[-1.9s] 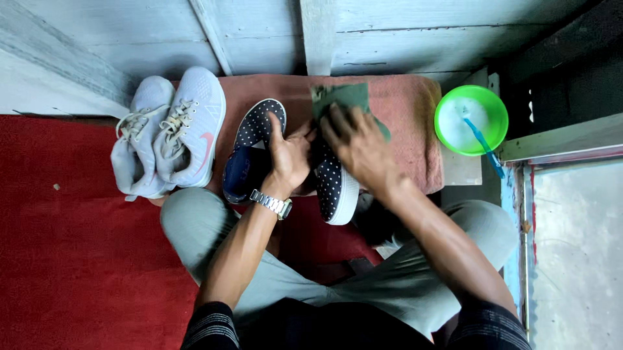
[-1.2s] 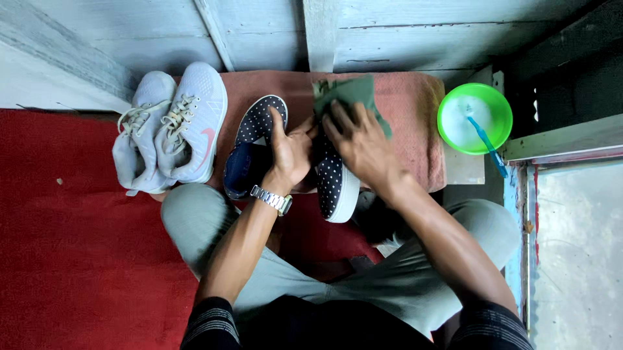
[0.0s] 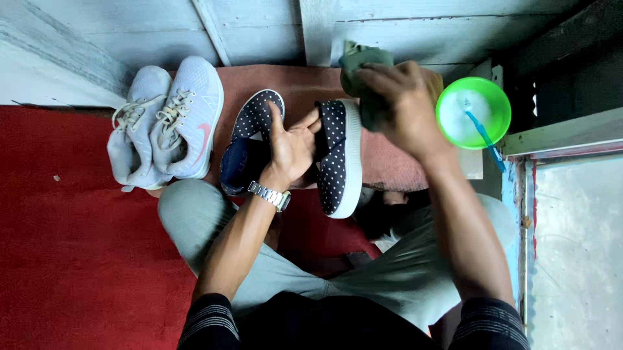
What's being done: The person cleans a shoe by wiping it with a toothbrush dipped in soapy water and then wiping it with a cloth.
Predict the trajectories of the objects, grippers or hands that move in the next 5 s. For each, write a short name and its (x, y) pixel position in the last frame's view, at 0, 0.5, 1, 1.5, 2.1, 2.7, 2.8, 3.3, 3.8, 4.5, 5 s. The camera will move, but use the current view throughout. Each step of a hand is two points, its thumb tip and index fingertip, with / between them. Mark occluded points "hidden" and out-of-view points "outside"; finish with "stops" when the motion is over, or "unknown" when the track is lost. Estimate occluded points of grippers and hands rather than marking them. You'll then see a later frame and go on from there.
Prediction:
navy polka-dot slip-on shoe: (339, 157) (334, 162) (333, 177) (328, 154) (310, 105) (329, 126) (330, 127) (341, 120) (312, 127) (304, 124) (304, 123)
dark green cloth: (364, 78) (363, 154) (349, 117) (398, 117) (377, 116) (394, 135) stops
blue toothbrush: (484, 135) (484, 135) (484, 135) (484, 135) (484, 135) (484, 135) (484, 135) (477, 127) (476, 129) (471, 135) (469, 136)
left hand: (268, 104)/(332, 105) (264, 104)/(324, 103) (262, 105)/(323, 101) (270, 109)/(311, 113) (267, 103)/(282, 93) (310, 117)/(314, 119) (313, 116)/(317, 119) (332, 116)/(336, 104) (292, 123)/(302, 111) (278, 120)/(290, 106) (280, 114)/(289, 109)
right hand: (367, 103)/(355, 74) (392, 152)/(351, 134) (331, 155)/(322, 147) (429, 123)/(407, 73) (394, 107)/(398, 104) (422, 141)/(431, 148) (419, 139)/(437, 154) (469, 139)/(500, 136) (489, 152)/(493, 142) (485, 151)/(480, 151) (469, 149)/(473, 148)

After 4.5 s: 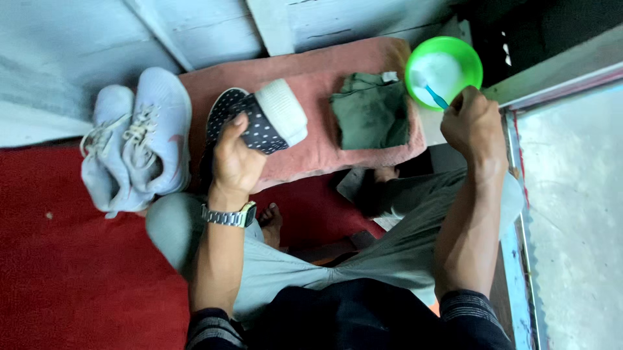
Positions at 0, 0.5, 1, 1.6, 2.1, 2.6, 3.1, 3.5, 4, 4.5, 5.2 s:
navy polka-dot slip-on shoe: (271, 118) (270, 117) (270, 118) (279, 113) (297, 110) (291, 107) (300, 113) (308, 116) (310, 118) (299, 111) (289, 105)
blue toothbrush: (438, 98) (439, 100) (435, 100) (430, 60) (266, 155) (230, 156) (201, 163) (221, 162) (206, 164) (222, 148) (241, 136)
left hand: (243, 119)/(253, 102) (243, 112)/(251, 105) (243, 113)/(250, 107) (252, 117)/(259, 104) (290, 114)/(290, 118) (275, 126)/(276, 136) (295, 130)/(297, 135) (306, 139)/(302, 159) (313, 140)/(317, 155) (290, 133)/(285, 147) (265, 126)/(268, 125)
right hand: (461, 111)/(456, 112) (445, 112)/(449, 110) (435, 114)/(442, 109) (475, 67)/(447, 81) (364, 129)/(370, 125) (351, 139)/(352, 145) (374, 136)/(368, 138) (366, 130)/(366, 137) (364, 125)/(367, 140) (374, 120)/(381, 131) (348, 117)/(349, 118)

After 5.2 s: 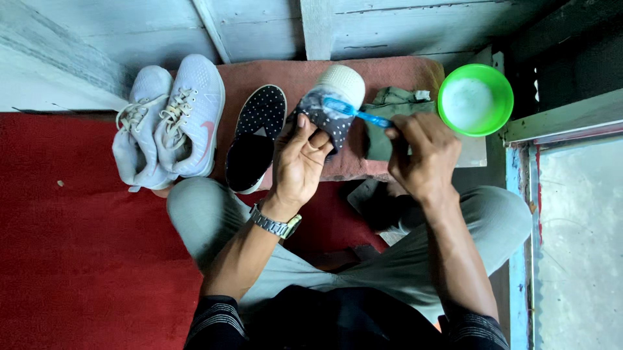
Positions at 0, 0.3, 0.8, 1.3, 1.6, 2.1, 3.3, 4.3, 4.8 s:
navy polka-dot slip-on shoe: (329, 107) (321, 108) (323, 107) (328, 107) (337, 108) (335, 101) (322, 97) stops
blue toothbrush: (363, 115) (357, 112) (358, 110) (368, 109) (379, 109) (373, 83) (360, 94) stops
left hand: (303, 123)/(307, 123) (289, 113)/(295, 104) (292, 114)/(298, 104) (303, 116)/(308, 113) (313, 121)/(320, 115) (310, 107)/(311, 109) (312, 104)/(306, 99) (312, 106)/(304, 102) (315, 101)/(303, 99)
right hand: (390, 125)/(389, 127) (384, 123)/(383, 125) (378, 122)/(378, 123) (392, 120)/(389, 122) (405, 118)/(407, 128) (430, 77)/(417, 89) (386, 106)/(389, 106) (377, 109)/(381, 106) (379, 103)/(383, 106)

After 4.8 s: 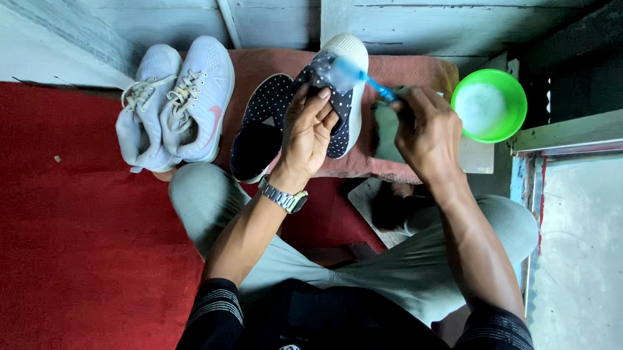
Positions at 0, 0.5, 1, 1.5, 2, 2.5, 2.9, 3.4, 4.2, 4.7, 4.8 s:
navy polka-dot slip-on shoe: (333, 89) (331, 88) (333, 86) (337, 87) (337, 89) (344, 97) (348, 98) (347, 107) (349, 107) (334, 107) (339, 109)
blue toothbrush: (376, 86) (367, 86) (361, 84) (363, 87) (363, 82) (371, 101) (385, 95) (381, 117) (549, 63) (489, 116) (488, 119)
left hand: (331, 92)/(318, 90) (324, 86)/(319, 77) (325, 81)/(325, 74) (332, 89)/(317, 84) (333, 98)/(315, 96) (349, 110)/(336, 111) (356, 120)/(348, 100) (361, 129)/(358, 109) (350, 135)/(342, 127) (285, 110)/(313, 100) (287, 110)/(316, 100)
right hand: (395, 100)/(399, 103) (393, 101)/(397, 101) (392, 97)/(399, 107) (395, 98)/(400, 110) (390, 96)/(398, 105) (412, 122)/(409, 121) (421, 112)/(419, 112) (425, 130)/(416, 140) (544, 122)/(529, 117) (493, 123)/(514, 135) (496, 119)/(525, 123)

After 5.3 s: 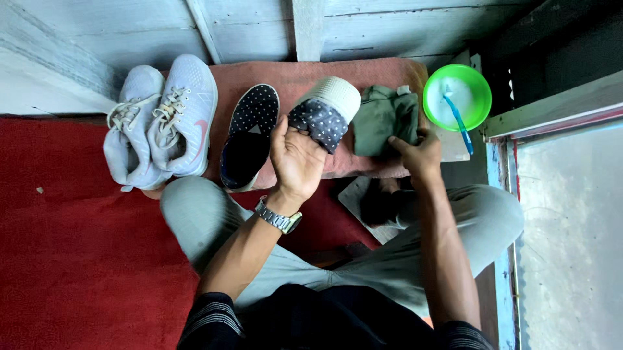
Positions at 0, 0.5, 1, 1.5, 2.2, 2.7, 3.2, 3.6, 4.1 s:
navy polka-dot slip-on shoe: (325, 114) (330, 124) hidden hidden (306, 102) (299, 99) (291, 96) (314, 109) (300, 117)
dark green cloth: (386, 121) (311, 70) (309, 78) (345, 105) (359, 164) (319, 68) (344, 134) (366, 57) (337, 137)
left hand: (283, 114)/(301, 106) (300, 123)/(310, 121) (288, 116)/(293, 114) (308, 124)/(321, 113) (271, 104)/(281, 101) (283, 110)/(289, 111) (259, 91)/(268, 87) (280, 102)/(288, 98) (312, 116)/(329, 111)
right hand: (391, 135)/(416, 130) (387, 106)/(338, 55) (314, 132)/(287, 113) (352, 158)/(332, 137) (383, 165)/(373, 146) (289, 113)/(284, 97) (344, 156)/(326, 145) (368, 106)/(357, 77) (336, 198)/(320, 178)

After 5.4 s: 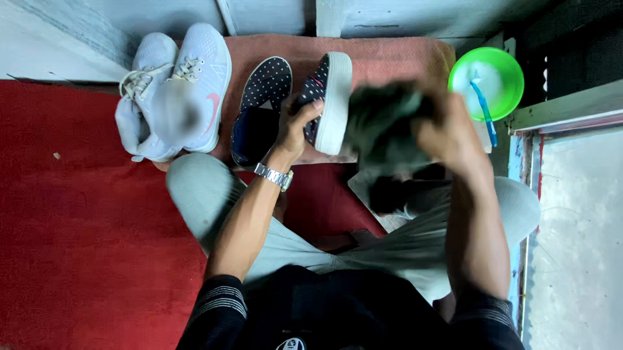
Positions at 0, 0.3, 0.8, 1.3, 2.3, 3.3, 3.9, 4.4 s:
navy polka-dot slip-on shoe: (326, 102) (334, 110) (343, 110) (360, 113) (357, 121) (352, 115) stops
dark green cloth: (391, 126) (352, 59) (372, 155) (416, 102) (408, 123) stops
left hand: (326, 105)/(314, 114) (335, 111)/(323, 123) (353, 118)/(335, 141) (379, 157)/(362, 157) (347, 124)/(338, 97) (337, 114)/(330, 100) (257, 100)/(250, 88) (236, 112)/(232, 109)
right hand: (415, 124)/(393, 95) (370, 78)/(351, 47) (398, 189)/(364, 163) (430, 110)/(442, 79) (422, 111)/(444, 109) (385, 128)/(400, 96) (379, 120)/(386, 117) (371, 130)/(367, 125)

